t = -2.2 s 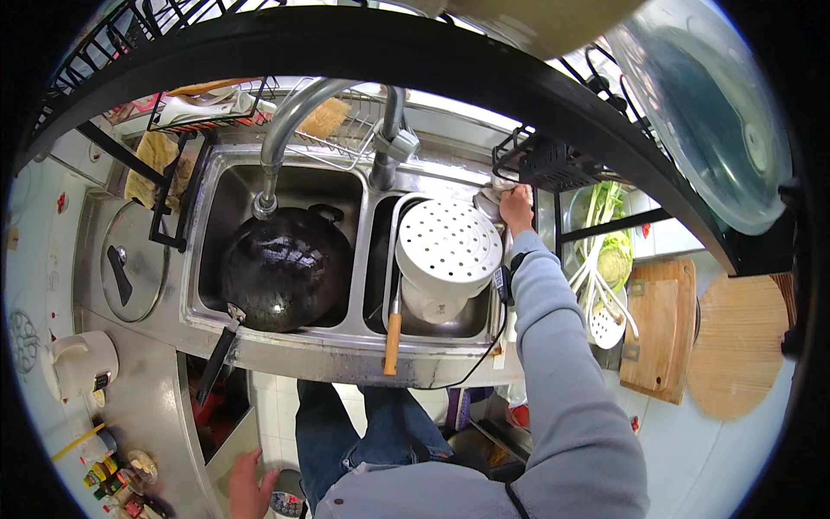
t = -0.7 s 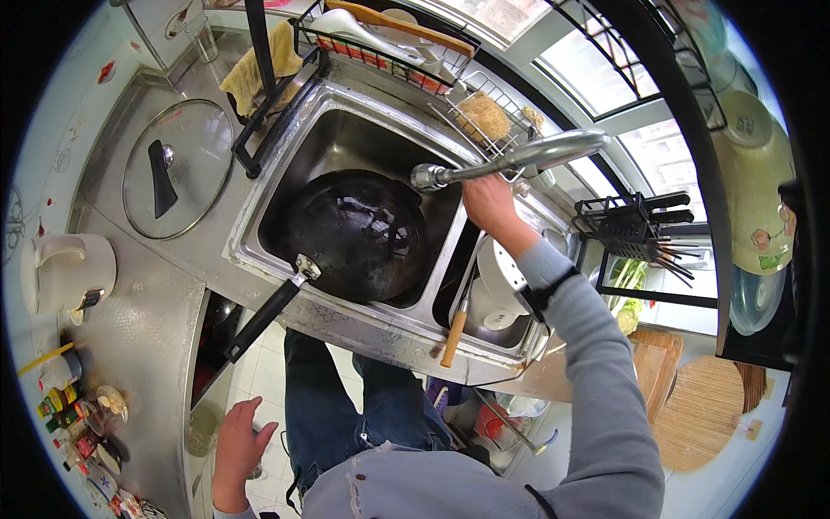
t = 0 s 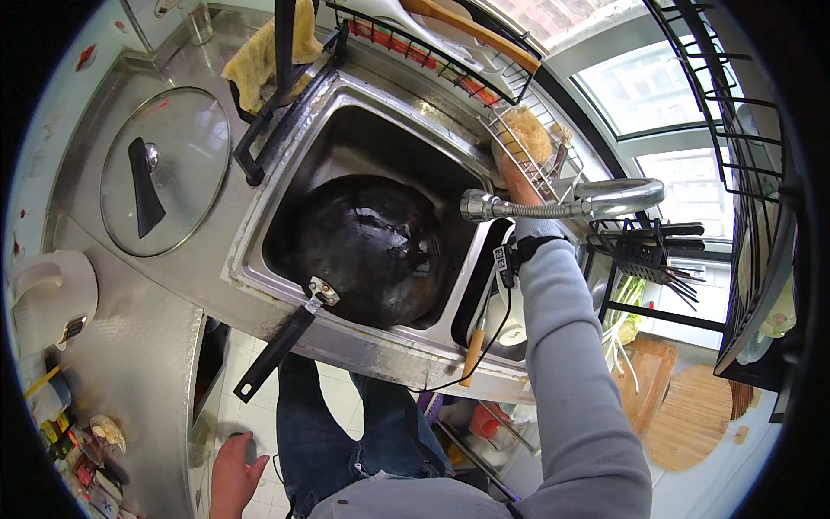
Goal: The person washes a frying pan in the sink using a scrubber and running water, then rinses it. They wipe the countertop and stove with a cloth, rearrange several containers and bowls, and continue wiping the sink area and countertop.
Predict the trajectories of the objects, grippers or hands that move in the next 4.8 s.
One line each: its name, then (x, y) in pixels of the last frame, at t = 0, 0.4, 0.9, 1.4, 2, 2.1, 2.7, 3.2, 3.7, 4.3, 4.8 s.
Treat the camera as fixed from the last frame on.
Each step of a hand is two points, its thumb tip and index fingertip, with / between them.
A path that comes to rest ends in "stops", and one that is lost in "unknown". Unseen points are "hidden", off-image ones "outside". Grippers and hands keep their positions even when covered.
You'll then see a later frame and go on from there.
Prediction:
beige dishcloth: (501, 151) (492, 153) (476, 146) (464, 139) (411, 103) (397, 94) (353, 82) (298, 144) (357, 93) (299, 174) (139, 123)
left hand: (266, 464)/(250, 439) (271, 459)/(254, 432) (266, 459)/(251, 433) (255, 461)/(239, 436) (238, 455)/(222, 431) (235, 454)/(220, 429) (219, 445)/(204, 420) (190, 414)/(176, 386) (191, 423)/(176, 396) (171, 366)/(160, 335) (151, 226)/(167, 217)
right hand: (509, 164)/(511, 159) (494, 166)/(495, 154) (473, 155)/(476, 136) (457, 154)/(465, 131) (407, 104)/(413, 102) (393, 93)/(398, 93) (346, 97)/(350, 78) (311, 165)/(298, 150) (373, 72)/(383, 67) (313, 165)/(307, 156) (169, 104)/(174, 91)

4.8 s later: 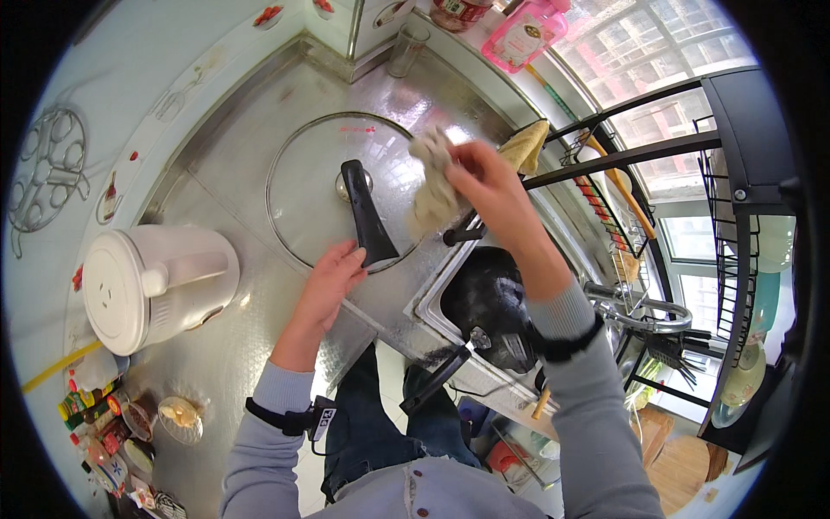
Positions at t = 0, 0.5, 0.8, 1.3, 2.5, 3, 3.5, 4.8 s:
beige dishcloth: (434, 182) (457, 103) (465, 104) (466, 109) (361, 155) (265, 204) hidden (328, 108)
glass lid with black handle: (348, 192) (351, 194) (349, 198) (342, 263) (317, 334) (307, 349) (291, 368) (260, 351)
white electric kettle: (158, 283) (158, 283) (158, 283) (158, 283) (158, 283) (171, 262) (163, 201) (140, 190)
left hand: (355, 251)/(358, 242) (376, 244)/(382, 239) (385, 238)/(382, 238) (358, 365)/(353, 356) (321, 425)/(321, 416) (319, 417)/(318, 410) (314, 438)/(312, 431) (281, 440)/(280, 424)
right hand: (451, 172)/(446, 156) (457, 111)/(460, 110) (470, 103)/(475, 107) (467, 107)/(478, 104) (375, 161)/(365, 149) (214, 259)/(216, 249) (190, 127)/(187, 143) (337, 113)/(333, 106)

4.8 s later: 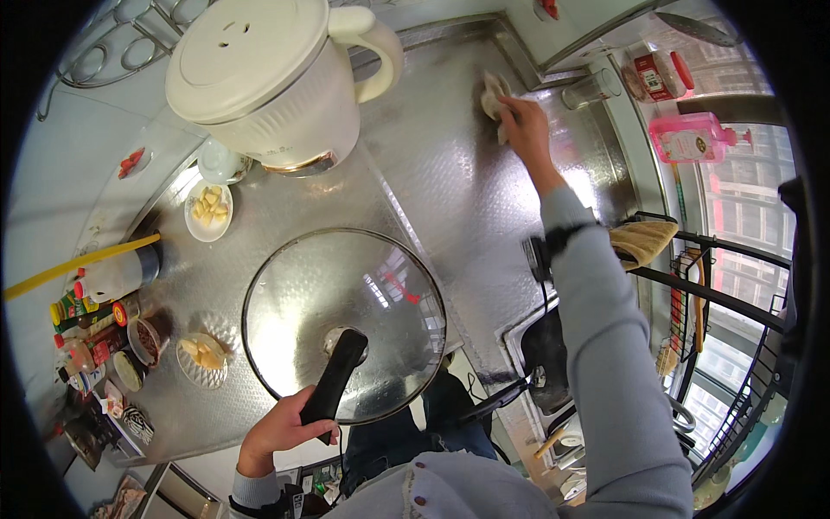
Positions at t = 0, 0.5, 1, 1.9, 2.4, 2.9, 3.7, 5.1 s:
beige dishcloth: (494, 101) (395, 212) (437, 259) (506, 292) (554, 239) (550, 310) (565, 293) (548, 284)
glass lid with black handle: (344, 326) (329, 335) (336, 338) (427, 300) (487, 234) (490, 185) (491, 152) (491, 152)
left hand: (336, 425)/(335, 406) (323, 438)/(322, 412) (324, 437)/(324, 412) (365, 395)/(367, 369) (444, 287)/(437, 275) (465, 209)/(455, 206) (468, 189)/(461, 170) (647, 201)/(641, 200)
right hand: (504, 113)/(502, 103) (418, 228)/(408, 220) (448, 267)/(430, 259) (502, 312)/(498, 300) (535, 258)/(548, 248) (568, 309)/(566, 299) (546, 299)/(546, 285) (615, 327)/(611, 310)

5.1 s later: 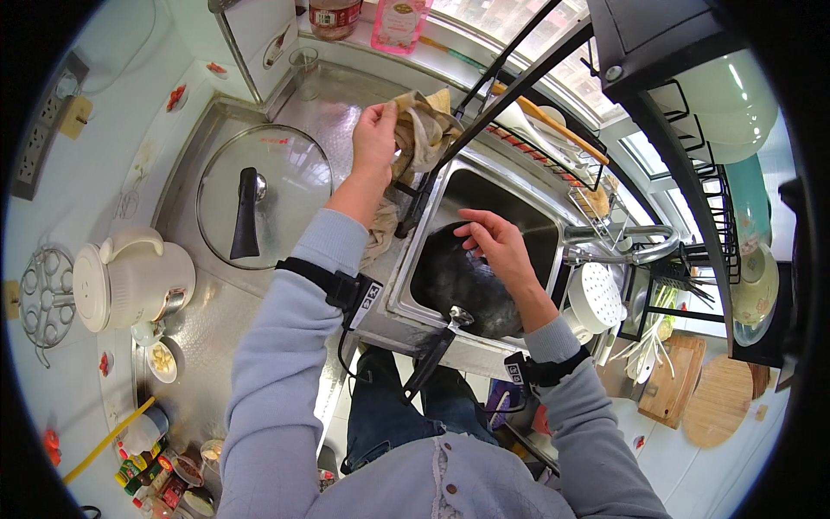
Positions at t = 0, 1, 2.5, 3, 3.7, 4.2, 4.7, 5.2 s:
beige dishcloth: (380, 231) (380, 231) (380, 231) (380, 231) (373, 211) (423, 140) (379, 183) (371, 243)
yellow and brown towel: (423, 130) (580, 347) (641, 217) (642, 230) stops
left hand: (396, 104)/(398, 106) (592, 319)/(593, 318) (667, 185)/(662, 184) (608, 338)/(604, 328) (365, 203)/(363, 186) (421, 160)/(431, 147) (388, 211)/(397, 206) (384, 276)/(392, 261)
right hand: (473, 225)/(460, 214) (634, 339)/(632, 329) (653, 204)/(651, 203) (658, 219)/(660, 213) (598, 344)/(599, 330) (590, 358)/(591, 346) (588, 339)/(589, 327) (576, 349)/(576, 337)

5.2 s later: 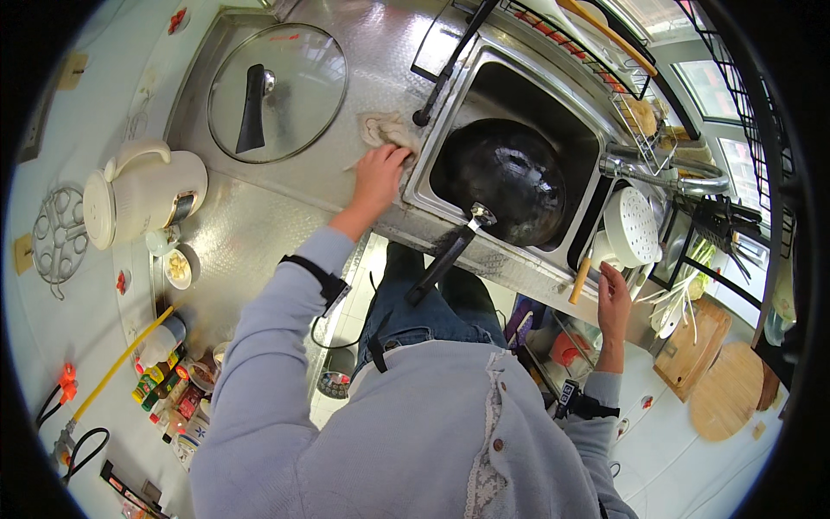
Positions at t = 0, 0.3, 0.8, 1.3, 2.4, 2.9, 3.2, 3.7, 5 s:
beige dishcloth: (388, 131) (399, 126) (391, 206) (384, 279) (426, 220) (539, 275) (550, 288) (592, 301) (640, 340)
black wok with long handle: (501, 180) (501, 180) (501, 180) (501, 180) (533, 178) (526, 168) (510, 172) (492, 158) (513, 167)
left hand: (403, 167)/(412, 151) (414, 157)/(425, 139) (397, 234)/(407, 215) (377, 279)/(371, 256) (450, 266)/(442, 277) (428, 248)/(420, 247) (406, 242)/(400, 243) (371, 226)/(366, 222) (441, 368)/(426, 359)
right hand: (604, 277)/(606, 264) (604, 276)/(604, 263) (571, 277)/(569, 265) (534, 312)/(526, 299) (416, 245)/(411, 227) (527, 291)/(531, 272) (537, 304)/(540, 293) (576, 318)/(583, 306) (630, 331)/(630, 330)

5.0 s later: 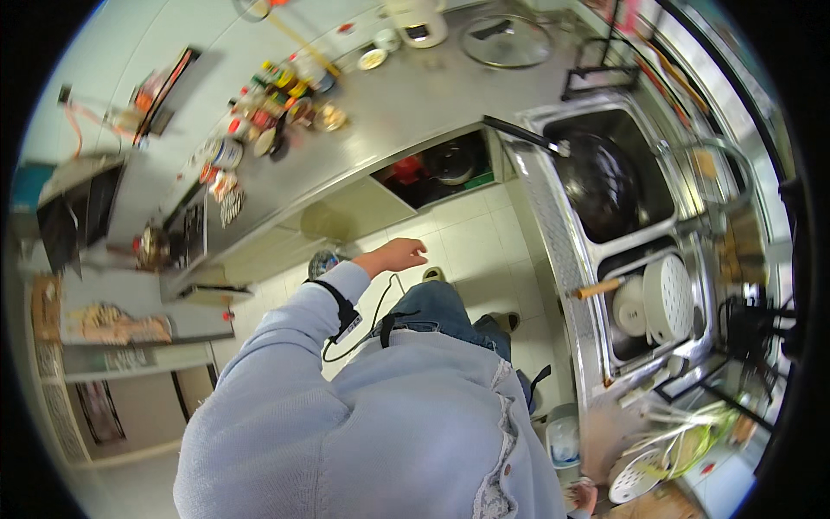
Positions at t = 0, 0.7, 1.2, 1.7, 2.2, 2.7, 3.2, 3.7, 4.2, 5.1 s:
beige dishcloth: (578, 496) (458, 215) (392, 158) (266, 222) (286, 170) (269, 202) (222, 209) (211, 275) (198, 268) (282, 206)
black and white striped cloth: (232, 206) (232, 206) (232, 206) (232, 206) (232, 205) (239, 260) (221, 331) (208, 332) (209, 341) (215, 255)
left hand: (425, 263)/(423, 252) (310, 351)/(310, 351) (304, 371)/(308, 373) (271, 296)/(273, 295) (241, 211)/(233, 200) (241, 271)/(237, 262) (223, 335)/(221, 331) (208, 336)/(208, 332) (208, 345)/(209, 342) (211, 258)/(218, 253)
right hand: (576, 481)/(576, 482) (467, 216)/(466, 198) (388, 164)/(386, 147) (276, 236)/(264, 228) (291, 175)/(282, 164) (276, 209)/(264, 202) (229, 213)/(222, 211) (213, 270)/(208, 272) (200, 270)/(196, 265) (282, 207)/(282, 199)

